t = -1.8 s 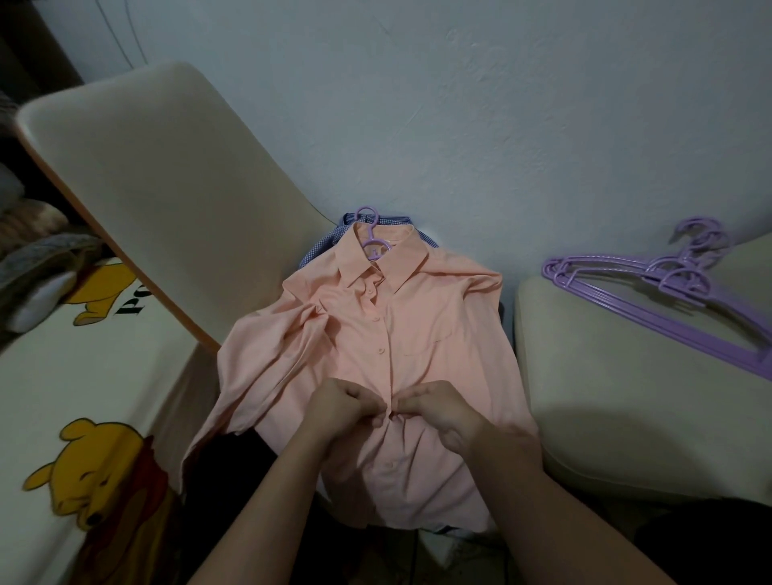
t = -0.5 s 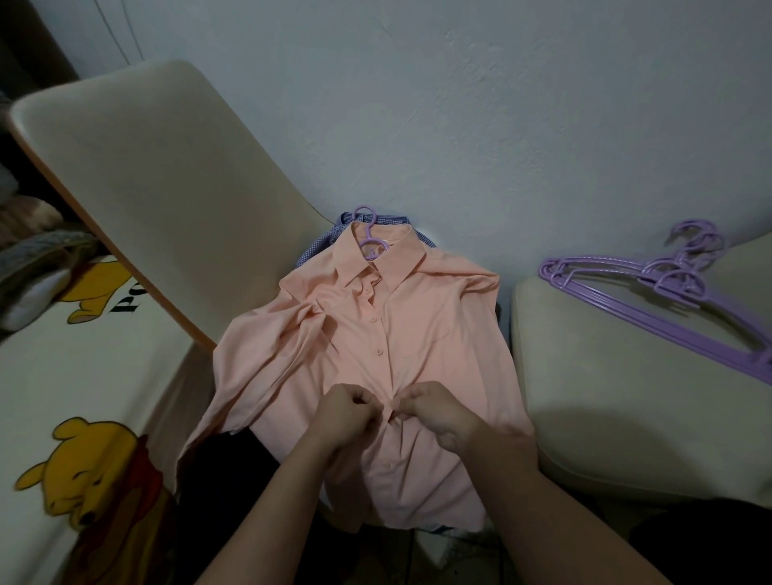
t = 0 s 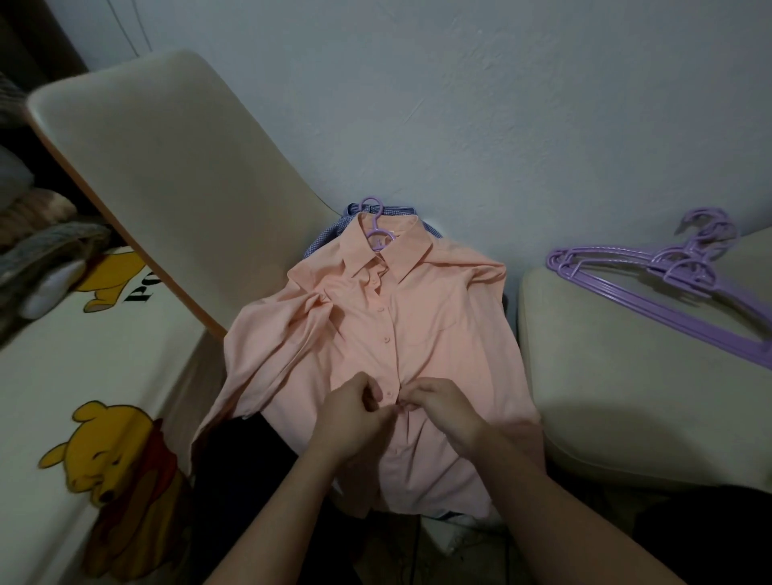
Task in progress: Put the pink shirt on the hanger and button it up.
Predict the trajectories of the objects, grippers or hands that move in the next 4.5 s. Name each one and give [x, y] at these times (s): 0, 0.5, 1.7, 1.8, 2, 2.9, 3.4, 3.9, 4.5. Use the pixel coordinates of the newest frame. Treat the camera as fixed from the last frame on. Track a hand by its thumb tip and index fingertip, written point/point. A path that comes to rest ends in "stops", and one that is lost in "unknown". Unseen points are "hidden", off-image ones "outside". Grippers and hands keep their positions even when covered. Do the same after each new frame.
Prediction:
left hand: [396, 408]/[376, 402] [395, 418]/[376, 420] [369, 457]/[368, 473] [371, 465]/[368, 481] [370, 472]/[374, 483] [376, 476]/[380, 480] [366, 476]/[379, 487] [376, 476]/[379, 473] [368, 461]/[374, 462]
right hand: [403, 397]/[395, 402] [399, 440]/[400, 429] [392, 456]/[391, 463] [389, 458]/[391, 467] [391, 461]/[394, 473] [386, 471]/[387, 481] [387, 473]/[385, 478] [385, 462]/[387, 473] [396, 459]/[390, 470]

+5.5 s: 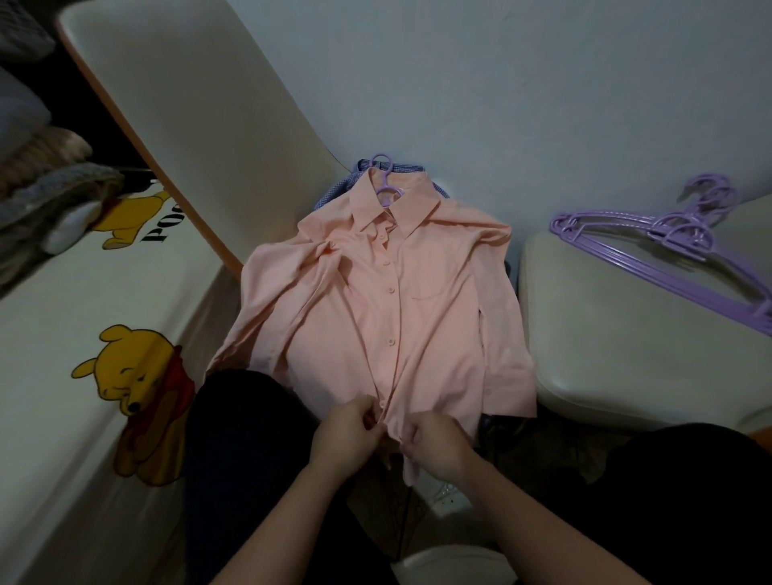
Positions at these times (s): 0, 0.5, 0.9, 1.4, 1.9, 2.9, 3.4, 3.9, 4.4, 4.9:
pink shirt: [388, 309] [398, 294] [398, 294] [399, 296] [402, 277] [700, 239] outside outside outside outside
purple plastic hanger: [387, 191] [387, 191] [387, 191] [387, 193] [397, 143] outside outside outside outside outside
left hand: [388, 422]/[386, 423] [394, 288]/[395, 290] [393, 282]/[380, 264] [393, 284]/[382, 267] [394, 284]/[384, 266] [497, 41]/[471, 92] [626, 245]/[643, 246] [585, 245]/[548, 256] [512, 374]/[514, 354] [755, 222]/[736, 227]
right hand: [401, 443]/[406, 448] [425, 252]/[426, 270] [420, 210]/[415, 213] [389, 186]/[393, 191] [407, 127]/[409, 132] outside outside outside outside outside

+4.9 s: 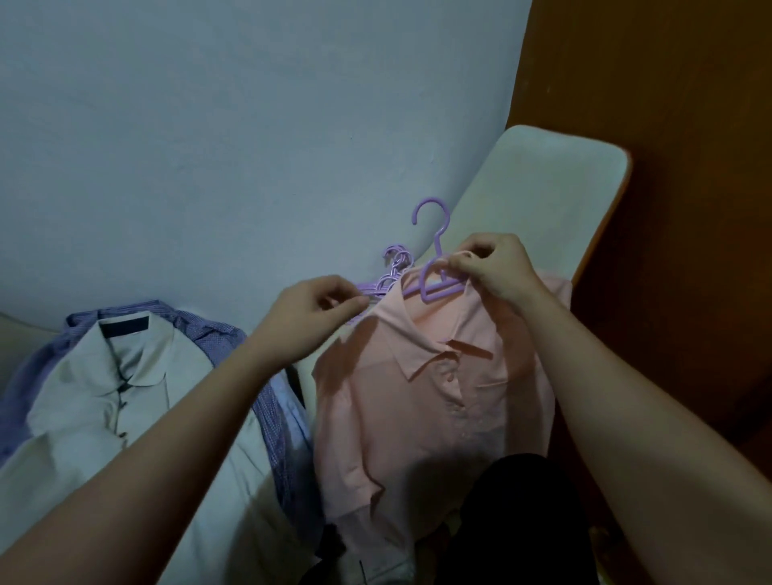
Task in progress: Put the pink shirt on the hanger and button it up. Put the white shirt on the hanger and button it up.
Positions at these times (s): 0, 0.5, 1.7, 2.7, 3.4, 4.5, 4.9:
pink shirt: [440, 416] [424, 421] [424, 417] [405, 415] [411, 418] [393, 403] [393, 403]
purple plastic hanger: [440, 275] [430, 279] [432, 284] [378, 320] [390, 325] [385, 316] [385, 316]
bunch of purple hangers: [388, 283] [388, 283] [388, 283] [394, 289] [396, 203] [384, 290] [390, 289]
purple plastic hanger: hidden hidden hidden hidden [414, 194] [396, 272] [413, 252]
left hand: [365, 299]/[362, 304] [394, 275]/[386, 281] [423, 283]/[412, 296] [369, 313]/[358, 325] [385, 320]/[377, 329] [347, 308]/[347, 314] [334, 287]/[335, 292]
right hand: [437, 265]/[451, 266] [426, 266]/[431, 268] [456, 266]/[451, 270] [421, 307]/[427, 288] [436, 209]/[440, 208] [408, 284]/[411, 277] [425, 264]/[433, 266]

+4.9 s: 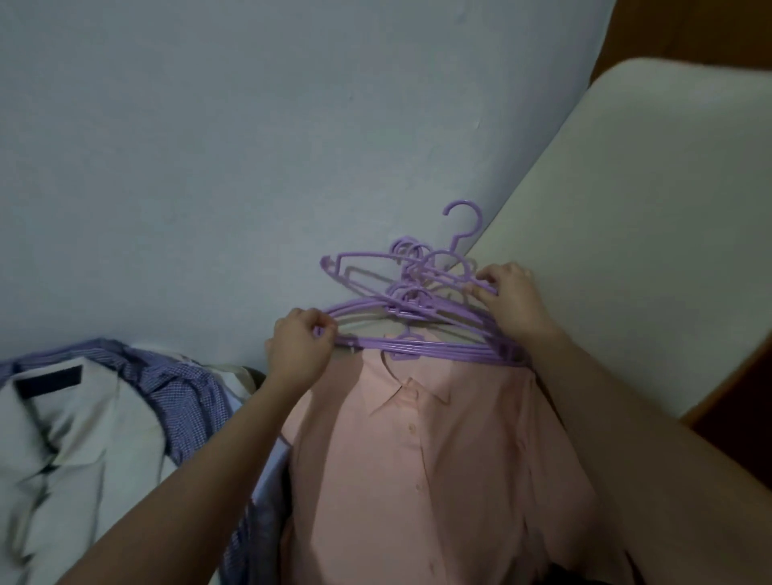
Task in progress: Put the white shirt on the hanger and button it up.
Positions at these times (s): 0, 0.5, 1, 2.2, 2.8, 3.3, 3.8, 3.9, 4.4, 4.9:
purple plastic hanger: [446, 268] [346, 135] [73, 310] [154, 356] outside outside outside outside outside outside
white shirt: [66, 489] [66, 489] [66, 489] [116, 584] outside outside outside outside [74, 580] [69, 579]
left hand: [330, 326]/[333, 330] [277, 314]/[276, 304] [54, 495]/[67, 499] outside outside outside outside outside outside outside
right hand: [463, 287]/[475, 286] [409, 166]/[392, 168] [140, 300]/[139, 293] [190, 352]/[193, 359] [48, 382]/[45, 392] [49, 385]/[38, 408] [69, 421]/[86, 422] [111, 403]/[109, 402] [160, 354]/[145, 363] [159, 343]/[149, 349]

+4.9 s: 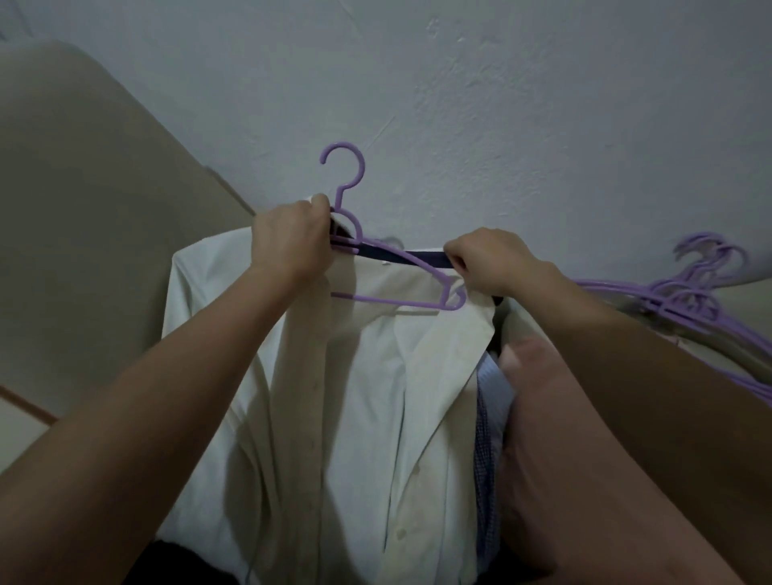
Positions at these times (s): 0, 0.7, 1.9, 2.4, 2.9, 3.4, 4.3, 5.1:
purple plastic hanger: [339, 232] [324, 215] [353, 263] [351, 286] stops
white shirt: [344, 413] [339, 409] [359, 401] [353, 411] [355, 415] stops
left hand: [311, 227]/[310, 217] [296, 211]/[291, 200] [326, 256]/[331, 253] [329, 304]/[318, 296] [341, 316]/[345, 334] [334, 322]/[331, 329] [334, 325]/[328, 327] [342, 328]/[342, 329]
right hand: [465, 263]/[466, 265] [473, 219]/[465, 232] [392, 263]/[386, 233] [381, 335]/[370, 338] [360, 325]/[353, 327] [369, 320]/[385, 315] [342, 305]/[348, 314] [349, 320]/[355, 329]

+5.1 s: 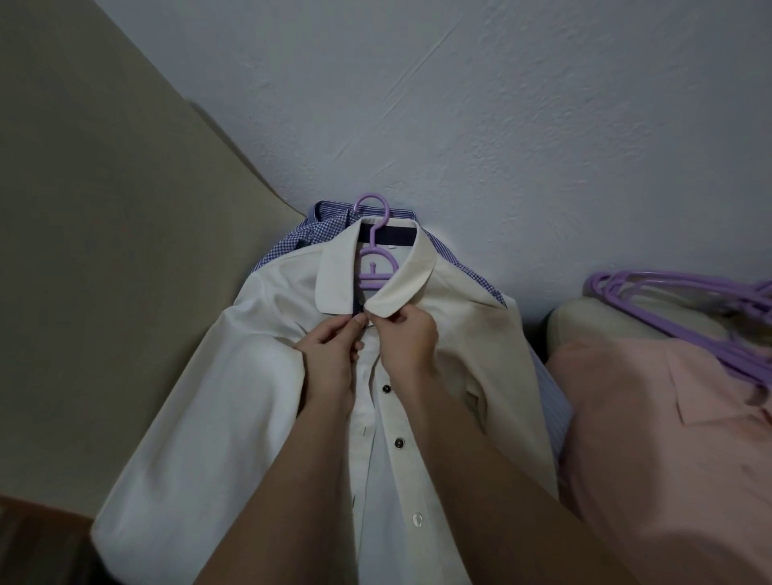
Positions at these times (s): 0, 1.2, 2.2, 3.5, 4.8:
left hand: [361, 319]/[361, 319] [366, 319]/[364, 321] [359, 320]/[357, 319] [342, 315]/[345, 318] [354, 320]/[348, 335]
right hand: [370, 309]/[377, 319] [372, 320]/[375, 322] [391, 304]/[386, 303] [386, 333]/[386, 320] [362, 298]/[367, 303]

